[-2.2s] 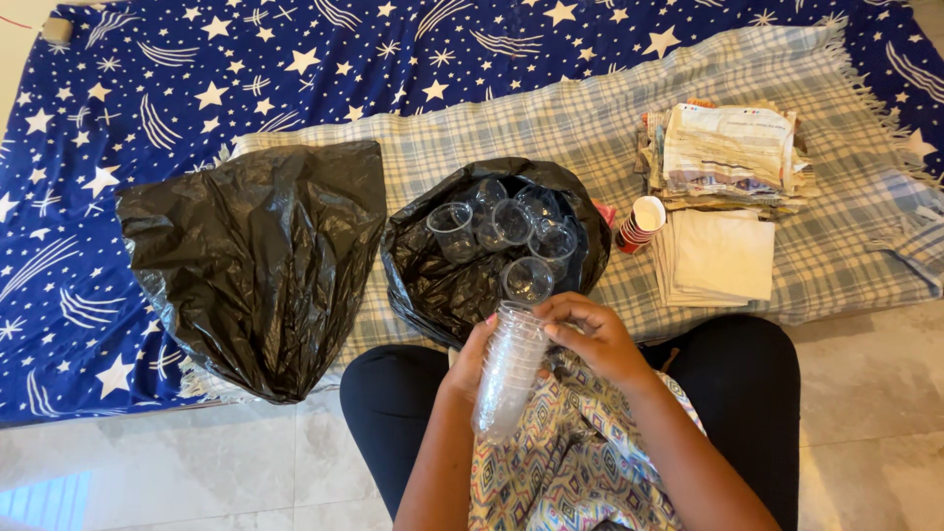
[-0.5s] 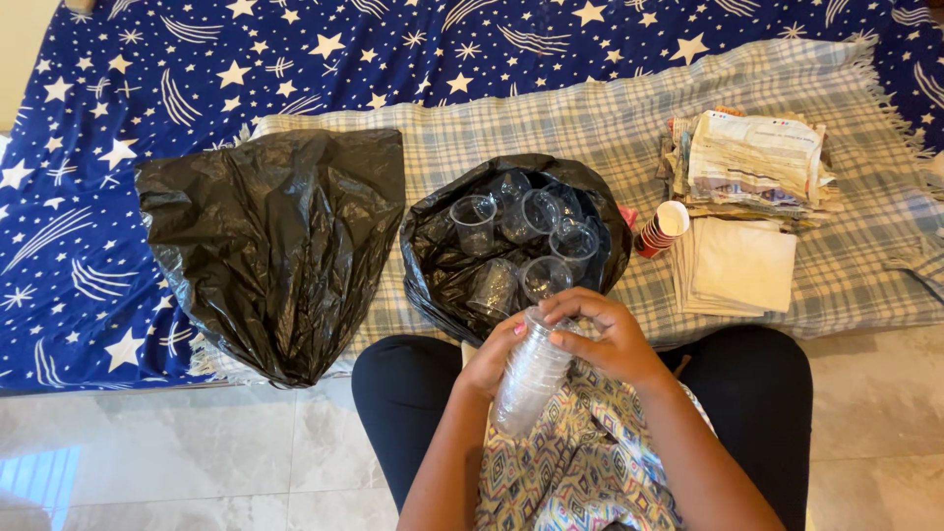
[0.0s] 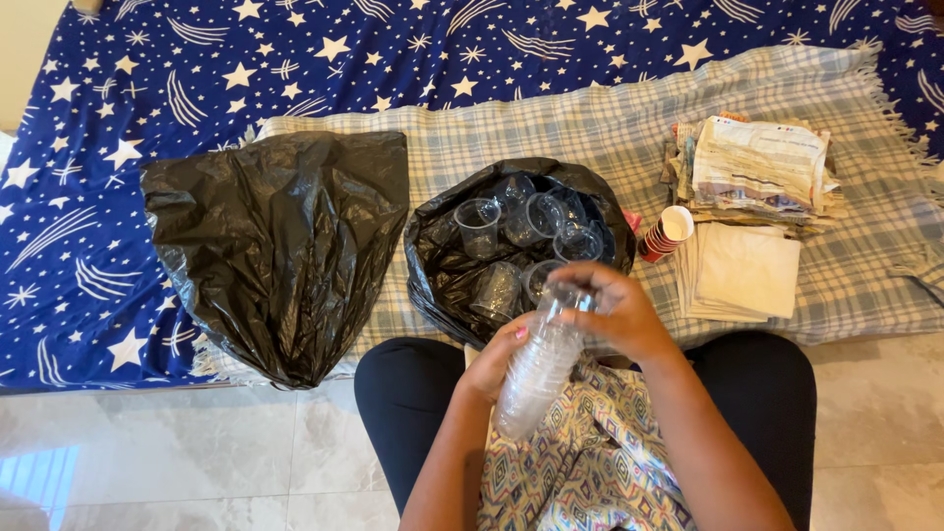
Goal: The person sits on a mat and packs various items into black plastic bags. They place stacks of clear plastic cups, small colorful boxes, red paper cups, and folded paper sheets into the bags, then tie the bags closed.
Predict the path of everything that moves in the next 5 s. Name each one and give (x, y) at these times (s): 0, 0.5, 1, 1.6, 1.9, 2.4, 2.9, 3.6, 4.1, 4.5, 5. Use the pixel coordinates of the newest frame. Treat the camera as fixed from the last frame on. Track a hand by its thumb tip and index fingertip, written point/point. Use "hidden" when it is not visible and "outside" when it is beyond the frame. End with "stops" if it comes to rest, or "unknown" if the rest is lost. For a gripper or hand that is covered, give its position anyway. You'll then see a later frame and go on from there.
stack of clear plastic cups: (535, 376) (491, 340) (520, 347) (537, 370) (539, 374) (542, 380) (543, 394) (564, 405) (574, 412) (573, 417) (545, 397)
clear plastic cup: (562, 307) (525, 242) (517, 233) stops
clear plastic cup: hidden hidden hidden hidden hidden (571, 284) (479, 264) (483, 293) stops
clear plastic cup: hidden hidden hidden hidden hidden hidden hidden hidden hidden (599, 355) (589, 316)
left hand: (526, 328)/(559, 319) (433, 302)/(477, 272) (489, 308)/(521, 294) (530, 332)/(554, 323) (534, 340)/(560, 331) (538, 333)/(561, 323) (547, 352)/(574, 356) (548, 348)/(570, 332) (560, 366)/(582, 352) (567, 371)/(587, 364) (523, 347)/(550, 349)
right hand: (566, 315)/(560, 278) (520, 241)/(534, 202) (529, 310)/(520, 257) (554, 355)/(536, 299) (561, 367)/(538, 307) (578, 302)/(571, 246) (472, 294)/(464, 239) (589, 397)/(568, 331) (605, 406)/(582, 355) (617, 390)/(599, 344) (611, 351)/(625, 298)

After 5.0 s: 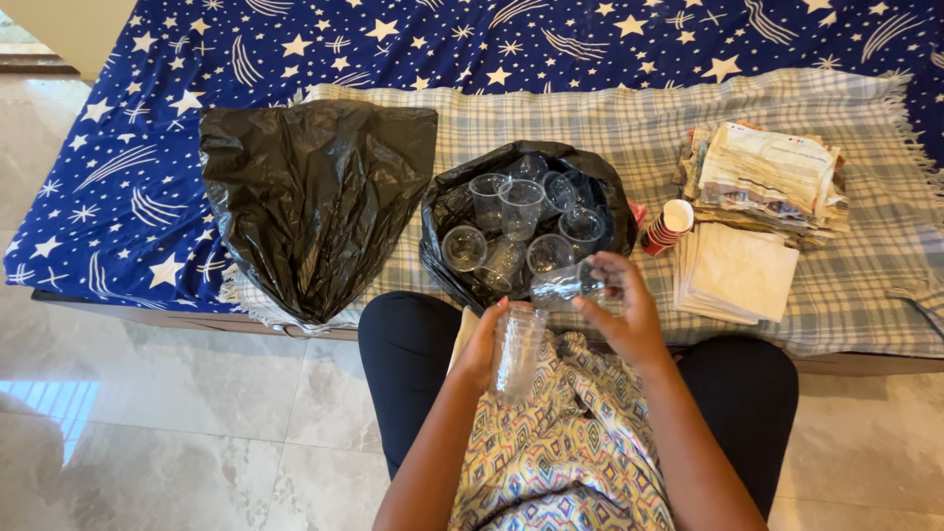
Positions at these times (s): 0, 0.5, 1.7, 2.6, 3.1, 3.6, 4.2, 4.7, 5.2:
stack of clear plastic cups: (516, 351) (518, 362) (527, 362) (500, 328) (482, 310) (484, 307) (512, 328) (515, 322) (511, 318)
clear plastic cup: (569, 283) (548, 259) (546, 223) stops
clear plastic cup: hidden hidden hidden (524, 282) (462, 191) (457, 202) stops
left hand: (502, 300)/(529, 310) (503, 312)/(531, 307) (520, 308)/(547, 304) (491, 288)/(523, 277) (450, 266)/(488, 257) (451, 264)/(488, 258) (499, 288)/(526, 277) (506, 302)/(529, 280) (494, 284)/(524, 270)
right hand: (576, 301)/(596, 256) (532, 286)/(546, 239) (560, 357)/(535, 298) (518, 303)/(503, 255) (449, 204)/(455, 159) (459, 225)/(462, 186) (525, 308)/(515, 260) (532, 315)/(520, 269) (564, 196)/(593, 147)

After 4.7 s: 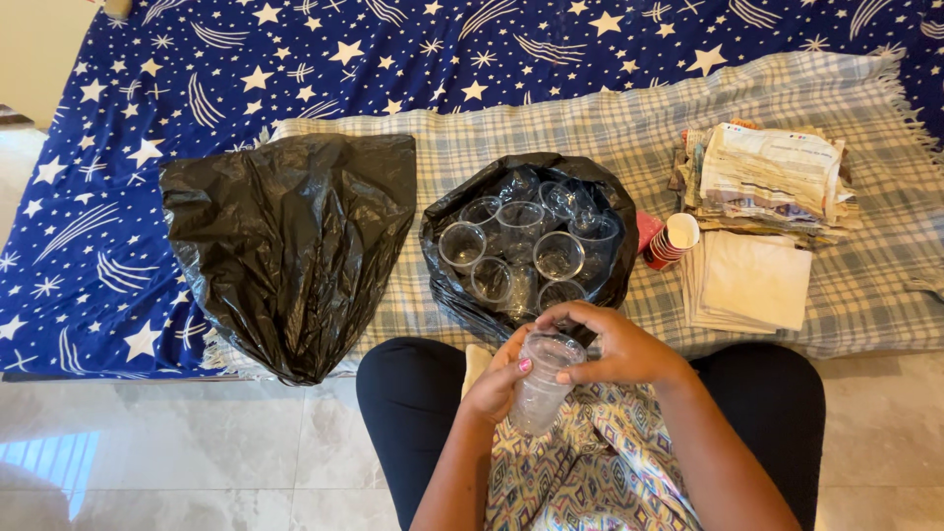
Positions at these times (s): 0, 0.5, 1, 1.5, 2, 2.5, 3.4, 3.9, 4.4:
clear plastic cup: hidden (590, 217) (554, 255) (532, 280) stops
clear plastic cup: hidden hidden hidden hidden hidden hidden (568, 294) (580, 210) (594, 211)
left hand: (530, 361)/(548, 326) (516, 346)/(542, 317) (503, 340)/(529, 311) (518, 349)/(537, 317) (528, 365)/(545, 319) (523, 359)/(543, 317) (537, 361)/(546, 322) (531, 365)/(551, 320) (553, 369)/(563, 329)
right hand: (564, 381)/(542, 326) (581, 241)/(607, 186) (558, 284)/(571, 232) (539, 386)/(523, 335) (552, 401)/(535, 335) (555, 387)/(535, 334) (600, 300)/(593, 296) (574, 258)/(578, 217) (576, 388)/(566, 368)

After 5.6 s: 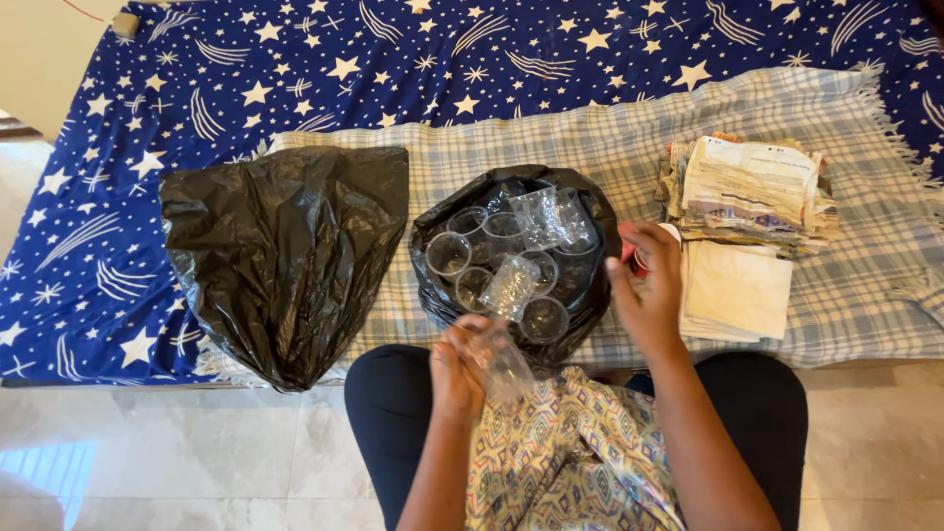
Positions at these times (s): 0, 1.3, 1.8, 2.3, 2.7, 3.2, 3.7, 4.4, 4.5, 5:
stack of clear plastic cups: (499, 361) (457, 254) stops
small pink packet: (627, 251) (627, 251) (627, 251) (627, 251) (627, 251) (641, 237) (627, 272) (589, 304) (589, 300) (573, 309)
left hand: (435, 336)/(465, 346) (442, 296)/(432, 288) (466, 332)/(460, 328) (510, 354)/(507, 348) (508, 360)/(506, 354) (507, 354)/(504, 349) (508, 350)/(503, 343) (530, 369)/(529, 353) (533, 369)/(533, 355) (538, 371)/(537, 358)
right hand: (612, 261)/(628, 235) (609, 275)/(605, 264) (603, 278)/(603, 261) (611, 273)/(604, 252) (605, 265)/(590, 254) (622, 286)/(634, 251) (615, 309)/(632, 277) (586, 325)/(592, 299) (581, 325)/(588, 301) (581, 317)/(578, 293)

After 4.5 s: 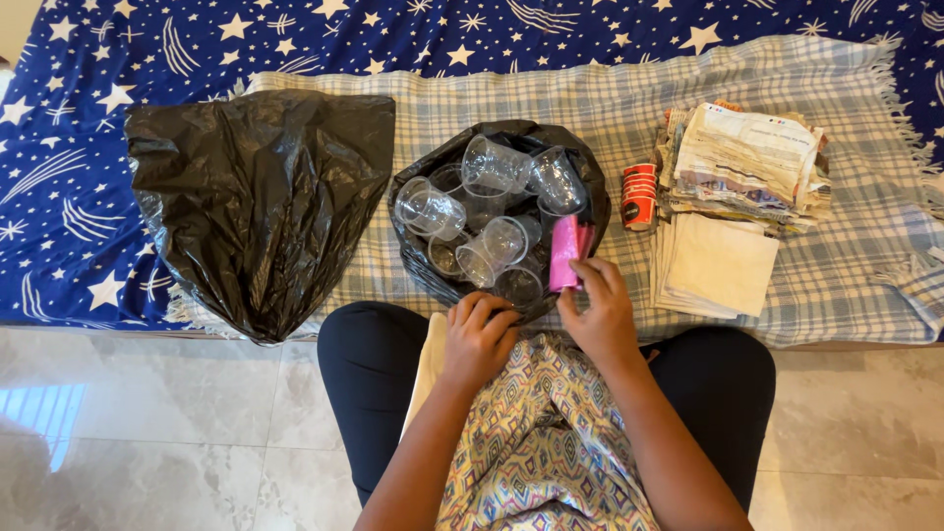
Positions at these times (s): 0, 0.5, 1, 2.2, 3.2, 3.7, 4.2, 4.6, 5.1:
black plastic bag: (500, 223) (499, 217) (499, 221) (495, 230) (500, 229) (517, 225) (523, 229) (533, 245) (530, 272)
small pink packet: (568, 252) (546, 255) (546, 255) (546, 255) hidden hidden hidden hidden hidden
small orange packet: (600, 187) (600, 187) (600, 187) (546, 248) (558, 266) (558, 266) (558, 266) (558, 266) hidden
left hand: (514, 329)/(514, 315) (518, 331)/(517, 317) (526, 335)/(518, 325) (430, 289)/(420, 275) (409, 273)/(410, 260) (436, 275)/(427, 253) (415, 294)/(404, 265) (392, 279)/(418, 266) (373, 282)/(352, 264)
right hand: (565, 288)/(574, 263) (566, 280)/(564, 256) (589, 254)/(591, 228) (559, 272)/(559, 267) (580, 265)/(588, 246) (609, 267)/(631, 237) (638, 264)/(654, 241) (673, 271)/(685, 254) (702, 281)/(740, 293)

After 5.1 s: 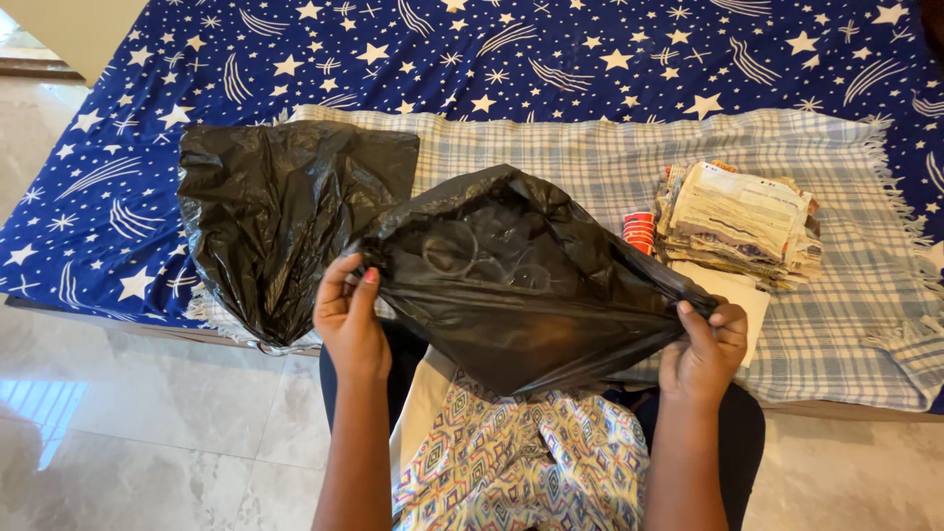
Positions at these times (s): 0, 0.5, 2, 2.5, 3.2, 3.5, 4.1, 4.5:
black plastic bag: (519, 283) (501, 303) (506, 287) (507, 287) (539, 289) (522, 288) (517, 298) (518, 304)
left hand: (374, 276)/(357, 257) (360, 295)/(354, 282) (280, 278)/(305, 272) (340, 257)/(334, 225) (355, 308)/(344, 292) (323, 262)/(294, 260) (378, 286)/(375, 262) (384, 302)/(405, 272)
right hand: (682, 307)/(716, 321) (637, 319)/(663, 298) (691, 320)/(711, 305) (681, 322)/(689, 296) (768, 306)/(774, 301) (747, 312)/(756, 295) (743, 317)/(736, 298) (739, 310)/(724, 303)

